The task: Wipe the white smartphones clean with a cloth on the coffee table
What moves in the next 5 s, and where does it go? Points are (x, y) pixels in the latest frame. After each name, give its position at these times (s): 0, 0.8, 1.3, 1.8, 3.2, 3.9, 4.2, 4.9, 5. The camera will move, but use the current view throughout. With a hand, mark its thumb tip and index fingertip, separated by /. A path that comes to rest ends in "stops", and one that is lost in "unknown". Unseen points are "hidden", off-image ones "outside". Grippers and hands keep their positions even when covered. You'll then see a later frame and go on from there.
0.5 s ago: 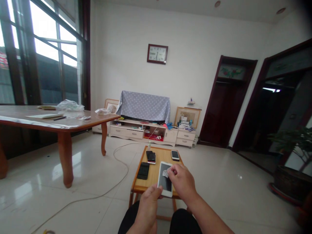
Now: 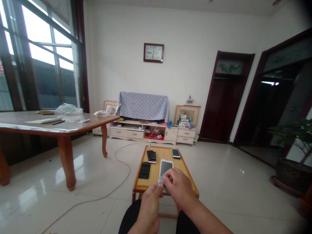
white smartphone: (166, 175) (177, 150) (176, 154) (178, 154) (174, 173) (173, 177) (172, 180) (172, 179) (170, 178)
small grey cleaning cloth: (161, 181) (177, 157) (179, 162) (175, 162) (178, 171) (179, 173) (180, 174) (174, 171) (173, 170)
left hand: (165, 184)/(165, 187) (178, 159)/(177, 159) (178, 166)/(175, 162) (181, 168)/(178, 163) (167, 162)/(177, 161) (168, 166)/(178, 162) (168, 166)/(178, 162) (168, 166)/(177, 161) (165, 166)/(174, 160)
right hand: (168, 173)/(169, 176) (183, 156)/(183, 157) (183, 162)/(184, 164) (183, 162)/(184, 165) (181, 169)/(178, 166) (174, 193)/(171, 181) (172, 202)/(169, 184) (172, 193)/(171, 174) (168, 199)/(167, 179)

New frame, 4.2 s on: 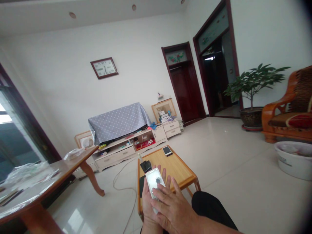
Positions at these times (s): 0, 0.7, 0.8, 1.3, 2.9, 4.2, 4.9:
white smartphone: (157, 190) (157, 189) (154, 189) (153, 189) (149, 191) (149, 190) (148, 193)
small grey cleaning cloth: (158, 182) (151, 182) (150, 183) (146, 184) (149, 190) hidden (148, 195)
left hand: (148, 179)/(157, 168) (148, 179)/(156, 168) (146, 180)/(153, 169) (145, 181)/(152, 170) (140, 181)/(147, 169) (144, 181)/(153, 169) (137, 182)/(143, 171)
right hand: (157, 216)/(150, 199) (155, 207)/(148, 188) (153, 215)/(147, 195) (149, 214)/(142, 194) (149, 218)/(145, 189) (145, 204)/(143, 177) (146, 232)/(140, 203)

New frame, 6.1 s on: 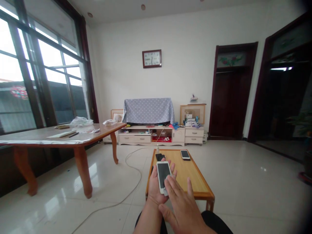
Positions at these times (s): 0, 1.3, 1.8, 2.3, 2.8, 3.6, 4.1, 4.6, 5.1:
white smartphone: (164, 177) (165, 180) (169, 181) hidden hidden (168, 191) (168, 191) (168, 185) (165, 187)
small grey cleaning cloth: (169, 178) (168, 178) (166, 179) (166, 175) (163, 184) (170, 185) (173, 182) (172, 177) (169, 180)
right hand: (162, 206)/(163, 180) (163, 208)/(163, 181) (161, 210)/(161, 182) (161, 207)/(161, 181) (157, 221)/(156, 189) (169, 202)/(167, 182) (169, 212)/(166, 185) (164, 202)/(165, 180) (164, 200)/(162, 186)

